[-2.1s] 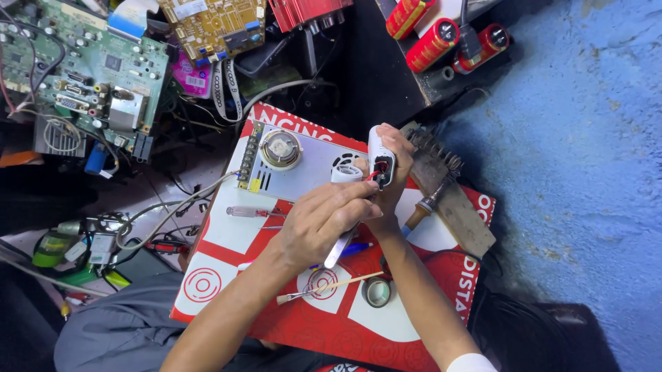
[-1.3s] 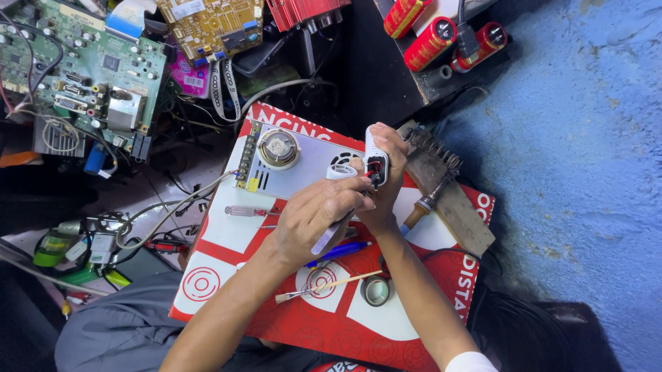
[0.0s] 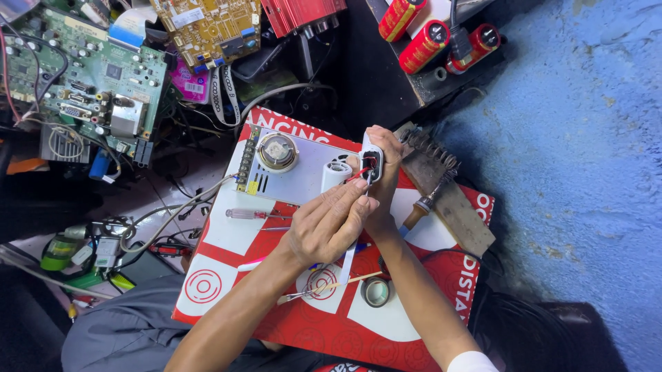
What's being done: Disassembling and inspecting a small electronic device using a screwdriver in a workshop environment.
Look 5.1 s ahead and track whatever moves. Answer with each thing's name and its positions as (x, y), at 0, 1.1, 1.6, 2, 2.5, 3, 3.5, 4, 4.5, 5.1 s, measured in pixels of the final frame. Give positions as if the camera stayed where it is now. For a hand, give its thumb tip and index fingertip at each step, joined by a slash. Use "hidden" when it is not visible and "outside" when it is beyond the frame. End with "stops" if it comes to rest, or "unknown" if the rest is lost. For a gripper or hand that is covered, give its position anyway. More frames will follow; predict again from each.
small white device cap: (335, 176) (334, 165) (332, 163) (331, 157) (334, 164) (334, 163) (333, 158) stops
metal tweezers: (353, 248) (329, 232) (322, 220) (313, 202) (340, 239) (347, 241) (326, 220) (324, 211) (327, 212) (320, 205)
left hand: (369, 202)/(370, 200) (361, 198)/(362, 193) (354, 194)/(356, 189) (348, 179)/(352, 182) (360, 192)/(361, 188) (371, 194)/(370, 190) (353, 189)/(355, 184) (354, 188)/(354, 183) (353, 189)/(355, 187) (353, 188)/(353, 181)
right hand: (349, 156)/(372, 140) (341, 161)/(371, 139) (332, 167)/(367, 138) (340, 170)/(363, 137) (349, 156)/(368, 132) (351, 154)/(369, 131) (343, 159)/(363, 133) (340, 163)/(358, 136) stops

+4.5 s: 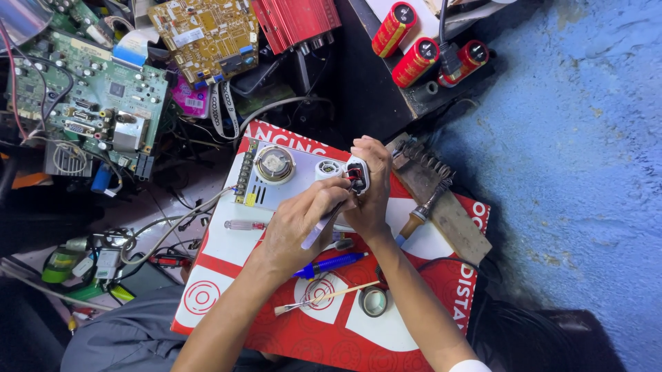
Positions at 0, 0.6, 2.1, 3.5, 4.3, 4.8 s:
metal tweezers: (322, 224) (315, 218) (349, 260) (342, 250) (343, 250) (347, 246)
left hand: (347, 201)/(349, 199) (347, 200)/(347, 194) (361, 203)/(359, 202) (365, 207)/(361, 205) stops
right hand: (335, 177)/(352, 151) (336, 176)/(349, 151) (341, 168)/(355, 145) (335, 173)/(353, 154) (365, 200)/(351, 158) (364, 205)/(352, 159)

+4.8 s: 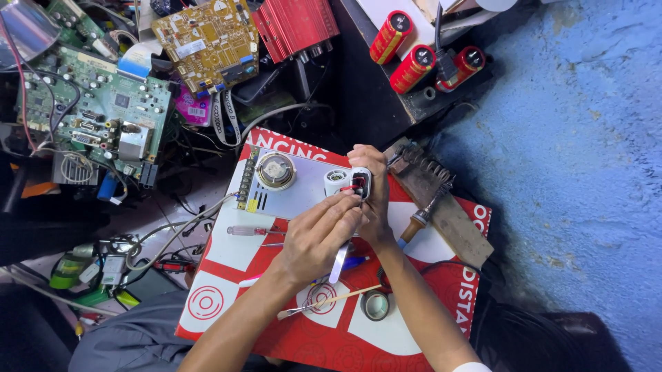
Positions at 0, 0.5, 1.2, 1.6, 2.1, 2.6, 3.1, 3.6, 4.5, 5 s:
white plastic device body: (361, 183) (360, 183) (356, 183) (349, 183) (348, 185) (348, 186) (348, 188) (350, 186) (358, 170) (354, 174)
small white device cap: (335, 182) (335, 183) (331, 185) (327, 193) (327, 200) (329, 202) (329, 201) (330, 198) (333, 168) (331, 170)
metal tweezers: (341, 256) (353, 264) (278, 212) (321, 264) (334, 252) stops
purple-handled screwdriver: hidden hidden (321, 247) (321, 247) (321, 247) (316, 254) (317, 291) (331, 289) (308, 248) (299, 224)
left hand: (364, 219)/(365, 211) (365, 218)/(366, 213) (319, 201)/(317, 202) (300, 262)/(298, 255) (269, 260)/(280, 252) (272, 259)/(280, 253) (277, 265)/(291, 253) (305, 271)/(314, 265) (355, 208)/(338, 211) (350, 191)/(336, 195)
right hand: (363, 212)/(351, 166) (363, 209)/(351, 167) (342, 198)/(352, 158) (340, 197)/(348, 155) (335, 201)/(346, 156) (336, 200)/(346, 155) (336, 201)/(343, 157) (339, 199)/(347, 159) (347, 187)/(353, 148) (343, 206)/(349, 152)

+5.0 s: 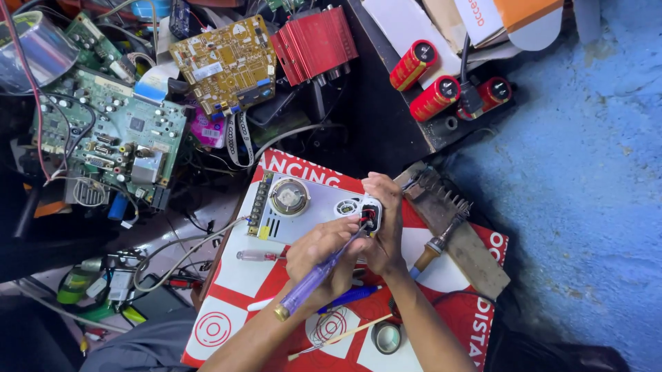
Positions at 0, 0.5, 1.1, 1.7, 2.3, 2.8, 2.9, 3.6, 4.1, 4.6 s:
white plastic device body: (370, 214) (365, 209) (366, 211) (365, 215) (367, 213) (369, 215) (369, 215) (372, 215) (372, 212) (385, 210)
small white device cap: (346, 209) (342, 208) (345, 210) (344, 213) (345, 209) (347, 213) (347, 213) (348, 211) (348, 214) (359, 224)
purple-handled screwdriver: (314, 277) (310, 269) (318, 270) (320, 269) (324, 282) (323, 276) (324, 276) (321, 271) (289, 266) (326, 195)
left hand: (368, 239)/(353, 242) (361, 234)/(346, 236) (364, 238)/(353, 239) (364, 234)/(357, 238) (366, 240)/(360, 238) (372, 246)/(362, 240) (372, 247)/(365, 239) (369, 246)/(362, 239) (328, 255)/(333, 243) (315, 219)/(320, 192)
right hand: (359, 249)/(366, 189) (352, 242)/(364, 180) (358, 245)/(362, 183) (358, 245)/(357, 187) (363, 243)/(360, 188) (365, 250)/(359, 190) (365, 250)/(359, 191) (365, 245)/(362, 191) (364, 247)/(366, 188) (382, 244)/(381, 183)

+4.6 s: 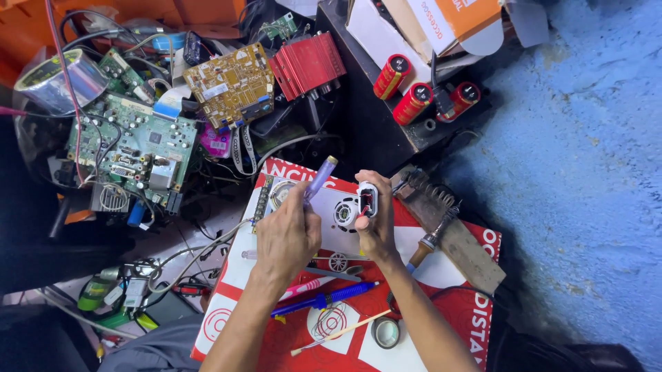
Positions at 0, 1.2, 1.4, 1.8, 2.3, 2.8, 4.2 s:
white plastic device body: (367, 200) (360, 206) (360, 207) (364, 205) (359, 208) (352, 211) (350, 209)
small white device cap: (344, 214) (340, 228) (340, 221) (339, 224) (331, 229) (322, 223) (316, 204)
purple-handled screwdriver: (313, 187) (314, 236) (318, 232) hidden hidden hidden hidden
left hand: (306, 212)/(310, 188) (300, 251)/(297, 240) (327, 253)/(307, 234) (355, 243)/(347, 210) (339, 232)/(340, 197) (323, 216)/(332, 199) (332, 214)/(338, 214)
right hand: (364, 229)/(365, 178) (355, 226)/(351, 184) (356, 225)/(350, 185) (363, 226)/(355, 183) (349, 242)/(357, 183) (337, 245)/(346, 182) (329, 234)/(345, 185)

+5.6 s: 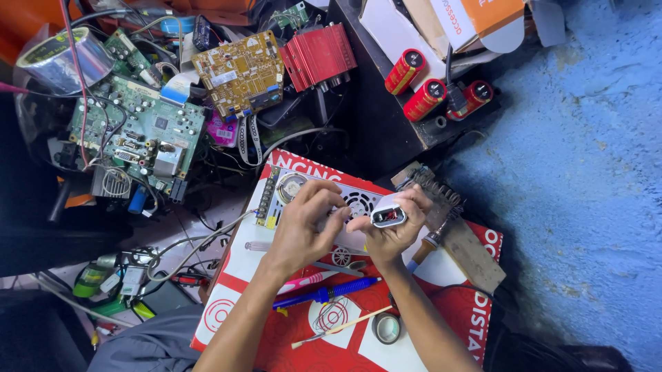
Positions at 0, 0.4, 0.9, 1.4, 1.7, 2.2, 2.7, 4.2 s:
white plastic device body: (390, 211) (403, 220) (404, 228) (379, 211) (376, 208) (382, 220) (399, 214) (405, 228)
right hand: (348, 222)/(398, 202) (355, 233)/(409, 223) (356, 239)/(409, 235) (423, 199)/(385, 175) (377, 208)/(385, 167) (346, 211)/(365, 200) (378, 217)/(420, 189) (368, 223)/(424, 240)

